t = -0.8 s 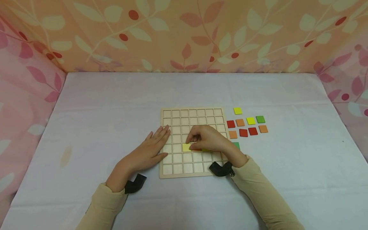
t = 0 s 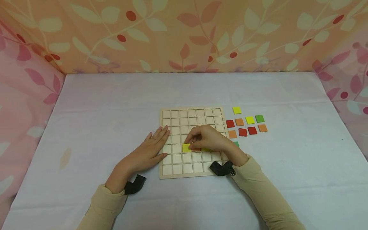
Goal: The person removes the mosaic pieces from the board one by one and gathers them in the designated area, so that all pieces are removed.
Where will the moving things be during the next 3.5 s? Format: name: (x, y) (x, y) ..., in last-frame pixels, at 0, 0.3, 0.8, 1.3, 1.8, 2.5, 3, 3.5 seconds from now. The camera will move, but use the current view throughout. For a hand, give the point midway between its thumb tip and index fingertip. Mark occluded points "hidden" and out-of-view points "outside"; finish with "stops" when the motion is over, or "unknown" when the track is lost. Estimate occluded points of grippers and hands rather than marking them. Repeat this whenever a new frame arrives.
pale yellow square tile: (186, 148) (187, 148) (187, 145) (188, 145) (188, 145) (196, 147) (204, 148) (209, 147)
right hand: (186, 146) (186, 147) (188, 143) (189, 143) (189, 143) (197, 146) (205, 146) (211, 146)

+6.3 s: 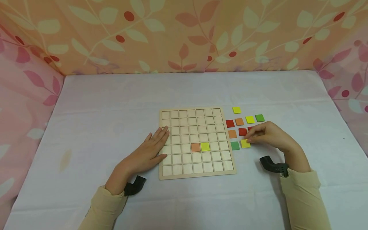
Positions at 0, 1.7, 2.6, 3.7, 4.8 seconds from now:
right hand: (247, 141) (224, 142) (205, 145) (194, 146) (195, 147)

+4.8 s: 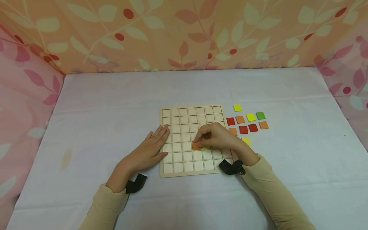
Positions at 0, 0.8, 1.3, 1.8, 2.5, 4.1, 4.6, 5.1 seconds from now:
orange square tile: (197, 146) (198, 144) (202, 143) (207, 144) (212, 143) (237, 136) (245, 136) (251, 136)
right hand: (196, 146) (198, 143) (201, 142) (207, 142) (212, 142) (238, 134) (246, 134) (251, 134)

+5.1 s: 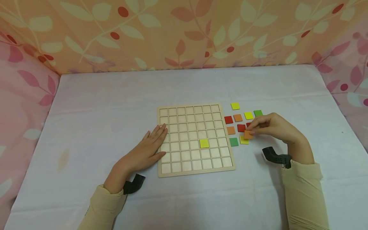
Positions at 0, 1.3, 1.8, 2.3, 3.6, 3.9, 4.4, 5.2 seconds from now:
orange square tile: (248, 135) (256, 138) stops
right hand: (249, 132) (256, 136) (257, 135) (252, 132) (226, 141) (219, 143) (212, 144) (204, 143)

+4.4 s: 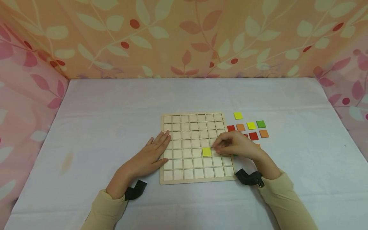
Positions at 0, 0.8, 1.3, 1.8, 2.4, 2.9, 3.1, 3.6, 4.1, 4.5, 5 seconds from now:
bright yellow square tile: (206, 152) (206, 152) (207, 152) (207, 152) (208, 152) (212, 150) (214, 150) (224, 148) (230, 147) (234, 146) (242, 145)
right hand: (214, 152) (207, 150) (205, 152) (206, 152) (208, 150) (212, 149) (215, 148) (224, 146) (231, 145) (235, 145) (243, 143)

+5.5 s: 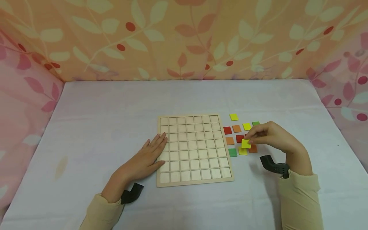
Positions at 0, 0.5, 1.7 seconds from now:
bright yellow square tile: (246, 144) (255, 143) (264, 147)
right hand: (247, 142) (255, 141) (267, 144)

